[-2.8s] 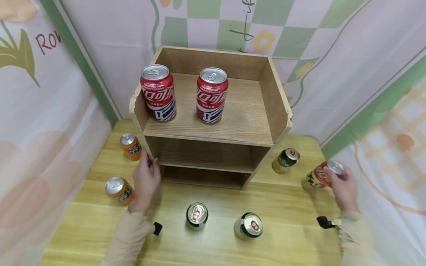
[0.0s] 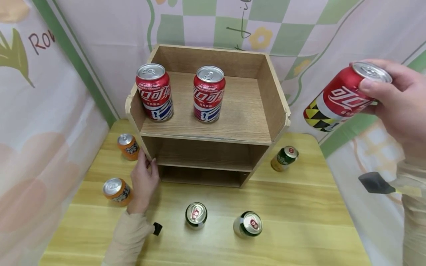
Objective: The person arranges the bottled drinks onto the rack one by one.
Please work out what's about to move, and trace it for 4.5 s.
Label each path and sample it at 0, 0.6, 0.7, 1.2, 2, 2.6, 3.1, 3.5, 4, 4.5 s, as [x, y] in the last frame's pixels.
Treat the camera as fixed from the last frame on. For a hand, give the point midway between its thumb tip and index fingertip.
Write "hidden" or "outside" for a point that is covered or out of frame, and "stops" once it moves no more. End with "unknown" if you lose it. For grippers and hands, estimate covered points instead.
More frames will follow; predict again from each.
red Coca-Cola can with yellow and black pattern: [344, 97] [325, 77] [319, 75] [277, 80] [260, 92] [253, 98] [256, 98] [259, 98] stops
right hand: [367, 74] [346, 54] [340, 51] [290, 59] [267, 75] [259, 84] [262, 83] [265, 82] [267, 81] [268, 81]

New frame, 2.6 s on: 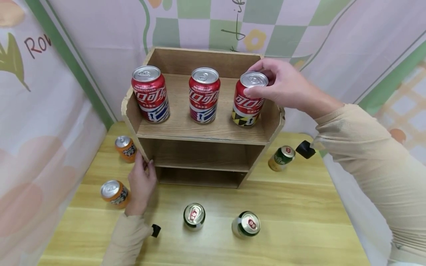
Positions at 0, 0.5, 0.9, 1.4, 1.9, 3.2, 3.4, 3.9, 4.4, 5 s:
red Coca-Cola can with yellow and black pattern: [249, 99] [251, 99] [254, 98] [256, 99] stops
right hand: [253, 85] [256, 84] [259, 83] [261, 81] [263, 81] [297, 71] [313, 70] [322, 93] [313, 120] [307, 137]

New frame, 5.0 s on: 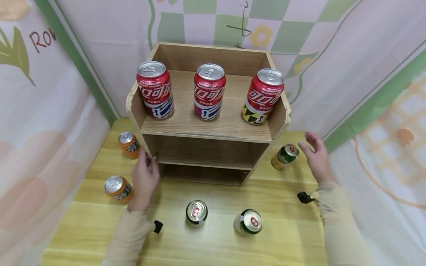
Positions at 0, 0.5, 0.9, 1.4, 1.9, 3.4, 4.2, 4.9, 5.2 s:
green and gold can: [285, 157] [285, 157] [284, 157] [284, 158] [284, 157] [284, 161] [288, 158] [291, 163] [292, 166]
right hand: [312, 137] [307, 147] [303, 149] [300, 149] [299, 148] [299, 149] [301, 147] [303, 150] [304, 153]

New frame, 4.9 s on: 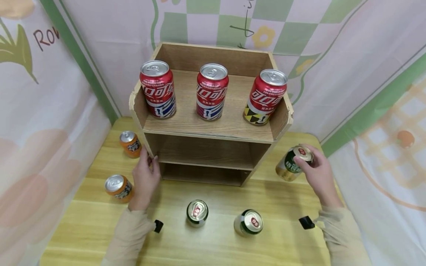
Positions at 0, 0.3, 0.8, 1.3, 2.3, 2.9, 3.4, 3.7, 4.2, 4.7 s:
green and gold can: [294, 163] [295, 166] [291, 173] [279, 178] [233, 167] [212, 159] [199, 154] [189, 151] [179, 150] [174, 148]
right hand: [304, 151] [305, 153] [302, 162] [289, 167] [241, 156] [220, 146] [208, 139] [197, 136] [185, 135] [177, 129]

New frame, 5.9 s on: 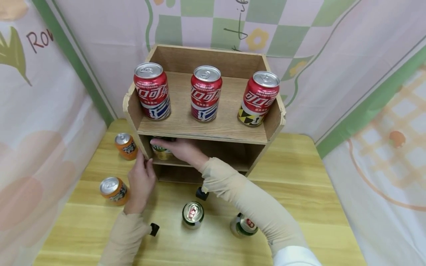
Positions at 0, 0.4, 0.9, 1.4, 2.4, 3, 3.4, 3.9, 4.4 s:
right hand: [164, 131] [164, 130] [164, 130] [166, 130] [193, 149] [217, 164] [241, 178] [257, 197] [255, 209]

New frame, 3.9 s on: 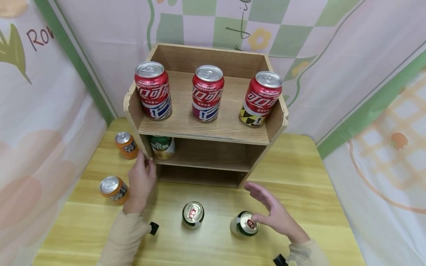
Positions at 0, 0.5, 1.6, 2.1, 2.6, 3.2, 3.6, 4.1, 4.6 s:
green and gold can: [245, 225] [245, 225] [245, 225] [245, 225] [245, 223] [243, 217] [241, 207] [234, 190] [228, 172]
right hand: [257, 198] [256, 210] [250, 221] [250, 224] [248, 220] [247, 211] [243, 202] [237, 184] [231, 160]

